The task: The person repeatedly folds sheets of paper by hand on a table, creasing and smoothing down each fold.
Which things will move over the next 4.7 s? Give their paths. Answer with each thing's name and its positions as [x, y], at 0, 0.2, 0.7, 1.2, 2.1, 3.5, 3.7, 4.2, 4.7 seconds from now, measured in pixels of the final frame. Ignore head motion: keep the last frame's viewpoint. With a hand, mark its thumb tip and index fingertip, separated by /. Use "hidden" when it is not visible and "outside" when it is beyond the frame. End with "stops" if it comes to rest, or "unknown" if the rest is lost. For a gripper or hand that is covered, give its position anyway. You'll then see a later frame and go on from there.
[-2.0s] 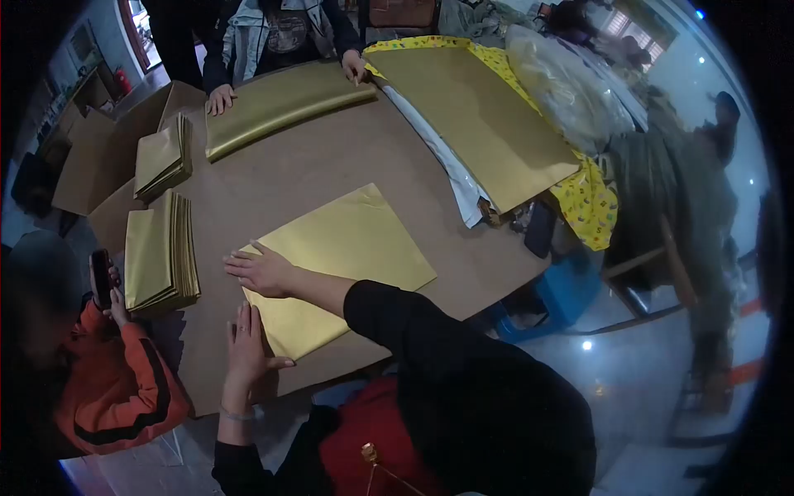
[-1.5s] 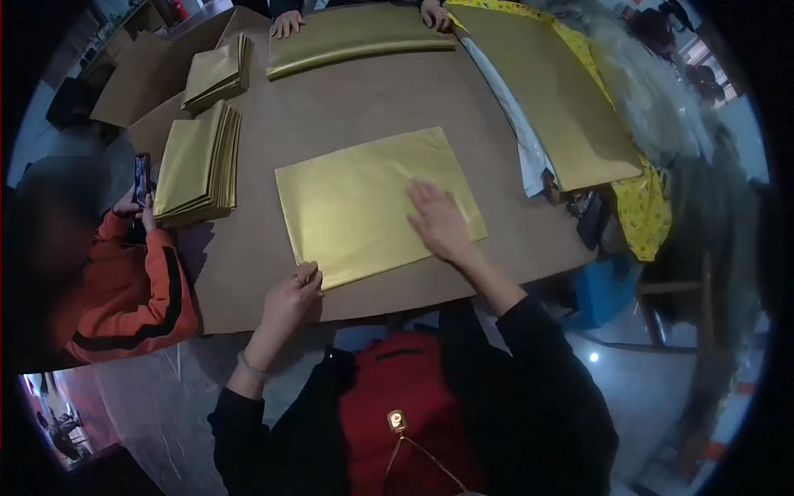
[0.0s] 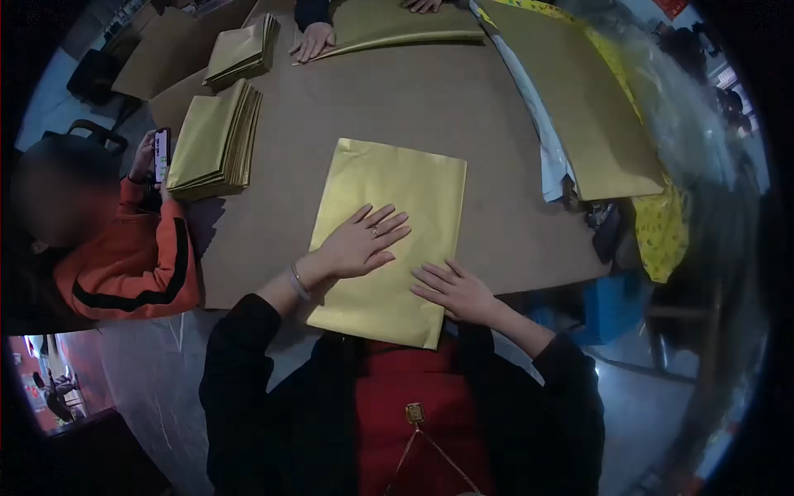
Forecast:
folded gold paper sheet: [391, 238] [391, 237] [397, 219] [391, 197] stops
left hand: [392, 257]/[406, 227] [383, 258]/[398, 233] [361, 256]/[372, 233] [346, 231]/[329, 216] [342, 235]/[326, 220] [380, 190]/[359, 160] stops
right hand: [440, 307]/[413, 287] [443, 296]/[427, 275] [465, 239]/[465, 241] [458, 188]/[468, 200] [450, 183]/[465, 195] [453, 186]/[467, 199] [452, 184]/[465, 198] [451, 184]/[466, 198] [457, 184]/[473, 174]

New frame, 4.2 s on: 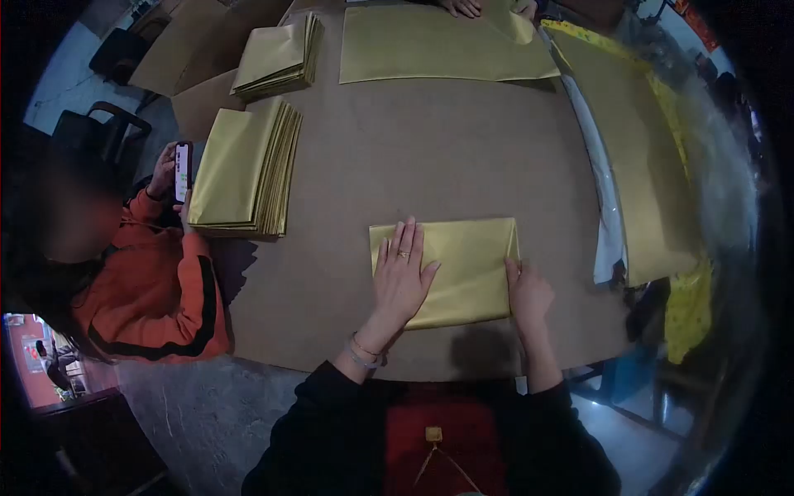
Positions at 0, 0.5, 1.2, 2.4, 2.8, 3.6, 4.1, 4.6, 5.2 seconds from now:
left hand: [438, 263]/[418, 226] [436, 262]/[416, 225] [435, 264]/[416, 228] [426, 258]/[400, 223] [428, 249]/[415, 215] [431, 254]/[420, 222] [434, 255]/[429, 226] [439, 256]/[432, 224] [425, 263]/[409, 230]
right hand: [509, 261]/[520, 275] [516, 264]/[533, 252] [494, 241]/[505, 213] [494, 240]/[504, 212] [494, 240]/[503, 213] [496, 241]/[500, 216] [494, 241]/[499, 215] [439, 251]/[437, 221] [480, 247]/[495, 220]

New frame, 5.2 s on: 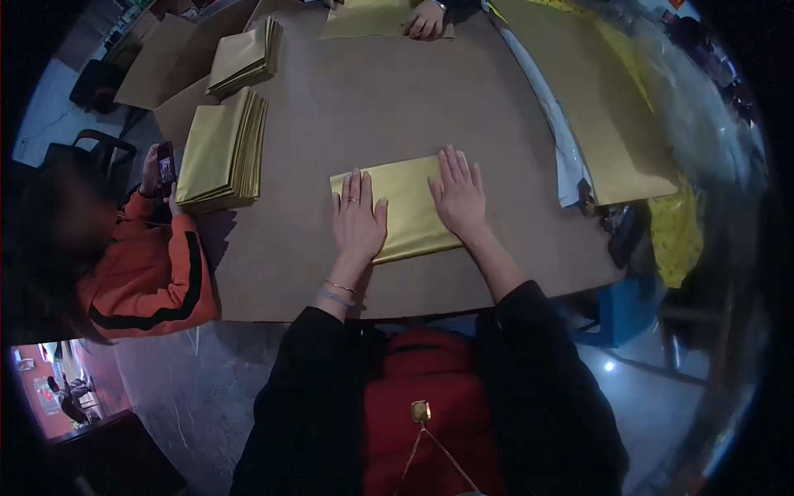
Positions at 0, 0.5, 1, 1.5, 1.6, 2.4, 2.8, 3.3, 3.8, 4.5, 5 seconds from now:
folded gold paper sheet: [403, 208] [408, 208] [406, 208] [404, 209] [403, 210] [410, 208] [407, 202] [376, 181] [290, 123] [204, 147] [220, 146]
left hand: [382, 201]/[363, 173] [377, 201]/[362, 176] [392, 206]/[377, 176] [394, 214]/[365, 187] [368, 216]/[336, 195] [363, 220]/[340, 196] [424, 254]/[426, 237] [324, 158]/[329, 157] [224, 150]/[227, 138] [178, 167]/[175, 157] [186, 166]/[183, 162]
right hand: [432, 181]/[443, 154] [393, 212]/[396, 183] [450, 198]/[460, 171] [450, 197]/[459, 171] [451, 199]/[459, 171] [491, 196]/[505, 169] [493, 192]/[491, 186] [495, 165]/[442, 179] [349, 123]/[339, 117] [236, 180]/[220, 170] [272, 200]/[249, 185]

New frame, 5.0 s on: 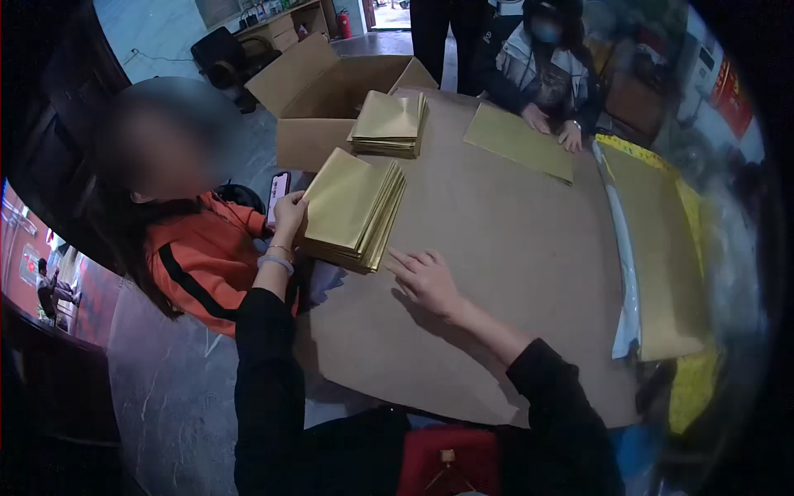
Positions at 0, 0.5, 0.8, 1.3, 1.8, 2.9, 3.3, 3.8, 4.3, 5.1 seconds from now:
folded gold paper sheet: [345, 198] [327, 196] stops
large gold paper sheet: [658, 246] [658, 246] [658, 246] [660, 265] [658, 266] [658, 264] [657, 263] [656, 263] [658, 260] [668, 259]
left hand: [307, 199]/[303, 193] [428, 200]/[436, 191] [615, 311]/[627, 301] [642, 344]/[653, 338] [645, 339]/[649, 338] [654, 330]/[654, 329] [649, 327]/[650, 324] [648, 326]/[648, 323] [651, 332]/[649, 331] [664, 328]/[676, 330]
right hand: [400, 284]/[388, 262] [591, 372]/[595, 363] [648, 372]/[655, 362] [649, 364]/[651, 356] [653, 354]/[655, 351] [653, 353]/[658, 351] [653, 356]/[659, 351] [657, 352]/[658, 349] [659, 341]/[662, 342] [670, 364]/[692, 356]

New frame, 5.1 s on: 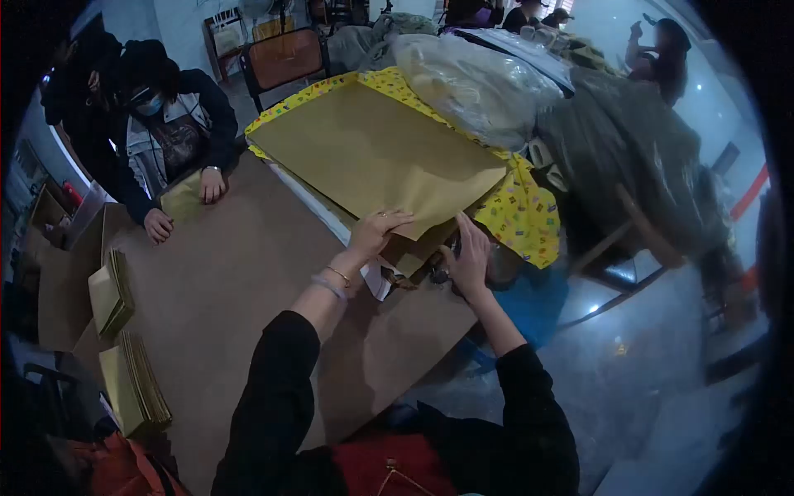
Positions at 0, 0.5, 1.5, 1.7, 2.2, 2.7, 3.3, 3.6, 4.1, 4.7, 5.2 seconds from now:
large gold paper sheet: [378, 155] [386, 200] [107, 467] [103, 472] [132, 409] [172, 328] [196, 303] [200, 292] [214, 312] [226, 336] [234, 346]
left hand: [397, 230]/[412, 217] [363, 297]/[385, 287] unknown
right hand: [445, 246]/[459, 216] [491, 260]/[486, 237] [713, 157]/[703, 90] unknown

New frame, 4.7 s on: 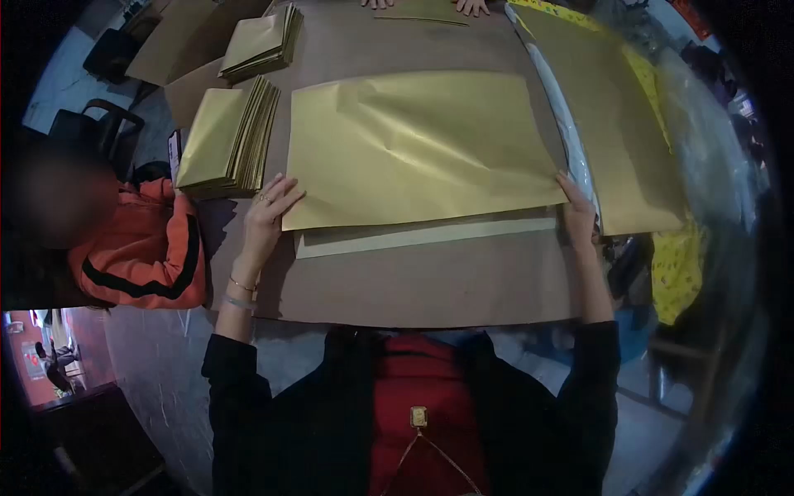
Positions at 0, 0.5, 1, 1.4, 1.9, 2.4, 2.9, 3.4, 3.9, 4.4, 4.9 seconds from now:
large gold paper sheet: [422, 146] [419, 162] [417, 164] [417, 163] [416, 164] [420, 164] [431, 164] [444, 164] [414, 159] [413, 159] [402, 160]
left hand: [286, 199]/[299, 190] [294, 224]/[302, 215] [294, 229]/[302, 221] [295, 225]/[303, 210] [410, 248]/[415, 223] [409, 248]/[414, 228] [409, 247]/[414, 227] [410, 245]/[416, 226] [408, 246]/[413, 228] [403, 221]/[401, 194] [413, 119]/[405, 100]
right hand: [569, 199]/[560, 177] [560, 212]/[553, 193] [557, 218]/[549, 196] [557, 219]/[546, 196] [559, 223]/[547, 197] [561, 221]/[555, 193] [509, 250]/[505, 235] [425, 251]/[423, 224] [516, 194]/[532, 175] [470, 182]/[474, 157] [473, 184]/[475, 159]

